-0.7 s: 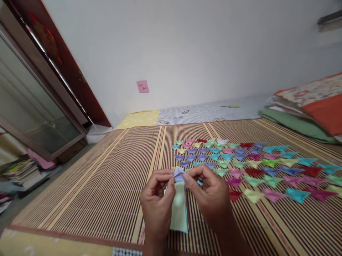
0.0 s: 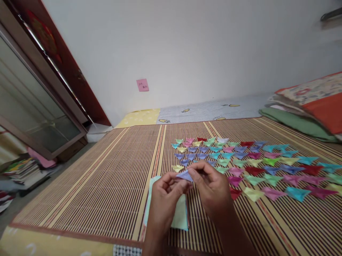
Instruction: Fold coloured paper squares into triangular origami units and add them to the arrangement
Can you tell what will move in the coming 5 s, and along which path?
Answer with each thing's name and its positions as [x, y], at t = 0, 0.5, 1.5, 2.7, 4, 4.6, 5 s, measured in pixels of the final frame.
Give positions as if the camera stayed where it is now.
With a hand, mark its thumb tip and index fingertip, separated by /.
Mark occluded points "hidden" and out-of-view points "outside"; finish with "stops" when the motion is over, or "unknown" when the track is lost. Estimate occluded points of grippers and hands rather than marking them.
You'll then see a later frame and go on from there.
lavender origami paper: [185, 176] [182, 175] [183, 182] [176, 178] [174, 178] [172, 178] [169, 177]
left hand: [188, 179]/[186, 178] [178, 172]/[185, 180] [181, 178]/[183, 189] [177, 177]/[180, 186] [174, 177]/[174, 184] [169, 176]/[167, 182] [168, 176]/[165, 179]
right hand: [190, 169]/[188, 173] [189, 170]/[184, 174] [183, 173]/[184, 179] [179, 176]/[179, 179] [176, 180]/[179, 191] [171, 186]/[178, 193] [171, 187]/[177, 196]

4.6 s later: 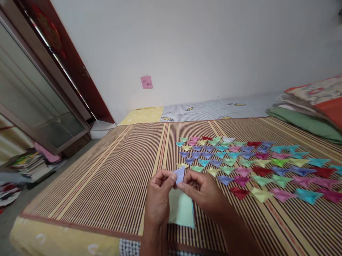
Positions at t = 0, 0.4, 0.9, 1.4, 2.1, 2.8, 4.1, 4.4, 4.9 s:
lavender origami paper: [180, 175] [177, 174] [180, 177] [183, 172] [182, 177] [183, 173] [178, 185] [177, 185] [179, 182]
left hand: [177, 174]/[175, 180] [177, 173]/[173, 176] [178, 172]/[178, 174] [183, 170]/[179, 170] [181, 176]/[182, 169] [180, 172]/[181, 169] [178, 173]/[174, 182] [178, 174]/[173, 183] [178, 172]/[179, 181]
right hand: [179, 183]/[186, 191] [179, 184]/[185, 193] [185, 176]/[186, 182] [189, 173]/[187, 179] [190, 174]/[184, 175] [187, 173]/[185, 171] [185, 187]/[177, 184] [180, 187]/[176, 188] [182, 177]/[184, 185]

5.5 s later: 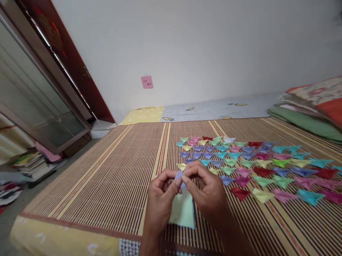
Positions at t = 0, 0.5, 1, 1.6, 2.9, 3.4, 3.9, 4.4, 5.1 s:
lavender origami paper: [180, 178] [181, 176] [180, 178] [181, 178] [179, 177] [182, 179] [179, 174] [177, 174] [178, 171]
left hand: [183, 178]/[182, 180] [181, 175]/[180, 178] [179, 175]/[180, 180] [174, 172]/[181, 183] [178, 176]/[177, 178] [182, 180]/[183, 178] [180, 176]/[178, 175] [176, 173]/[178, 176] [175, 175]/[175, 178]
right hand: [185, 175]/[186, 182] [181, 175]/[184, 183] [182, 176]/[184, 186] [185, 175]/[189, 187] [180, 178]/[182, 182] [186, 180]/[187, 187] [185, 177]/[184, 182] [184, 176]/[178, 173] [184, 177]/[181, 179]

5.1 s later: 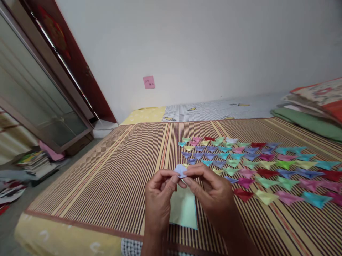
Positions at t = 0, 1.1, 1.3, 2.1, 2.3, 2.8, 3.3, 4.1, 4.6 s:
lavender origami paper: [181, 171] [181, 173] [181, 174] [181, 173] [183, 173] [187, 175] [191, 177] [193, 178] [190, 176]
left hand: [178, 175]/[178, 178] [180, 174]/[180, 182] [181, 175]/[182, 182] [181, 173]/[181, 181] [175, 170]/[179, 169] [188, 173]/[183, 172] [191, 176]/[192, 180] [195, 173]/[191, 177] [193, 171]/[188, 172]
right hand: [187, 177]/[184, 179] [185, 174]/[185, 174] [185, 175]/[185, 184] [184, 174]/[186, 185] [189, 174]/[185, 180] [192, 176]/[186, 176] [200, 172]/[194, 174] [203, 170]/[199, 177] [202, 172]/[201, 179]

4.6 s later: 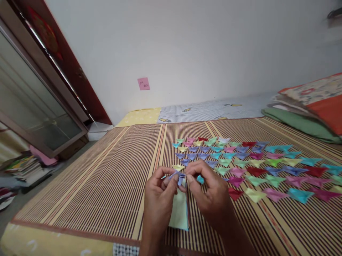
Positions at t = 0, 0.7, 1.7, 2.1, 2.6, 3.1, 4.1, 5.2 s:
lavender origami paper: [179, 178] [180, 180] [182, 182] [183, 181] [186, 176] [187, 178] [192, 181] [189, 169]
left hand: [181, 173]/[177, 174] [182, 178]/[180, 177] [184, 177]/[183, 182] [185, 181]/[187, 182] [182, 179]/[188, 181] [185, 178]/[191, 181] [189, 183]/[197, 185] [184, 171]/[189, 169]
right hand: [190, 174]/[188, 180] [190, 177]/[189, 180] [191, 176]/[188, 182] [192, 179]/[190, 180] [197, 178]/[196, 178] [196, 176]/[195, 179] [199, 174]/[198, 178] [193, 170]/[194, 178]

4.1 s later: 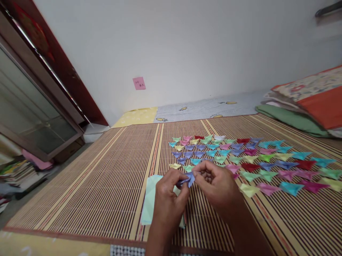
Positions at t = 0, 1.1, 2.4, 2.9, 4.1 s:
lavender origami paper: [188, 179] [184, 167] [182, 181] [178, 176] [185, 173]
left hand: [185, 181]/[192, 183] [179, 170]/[184, 168] [181, 178]/[183, 186] [175, 174]/[177, 178] [179, 176]/[186, 177]
right hand: [194, 173]/[193, 176] [188, 169]/[189, 176] [185, 177]/[182, 181] [189, 171]/[187, 178] [190, 171]/[189, 175]

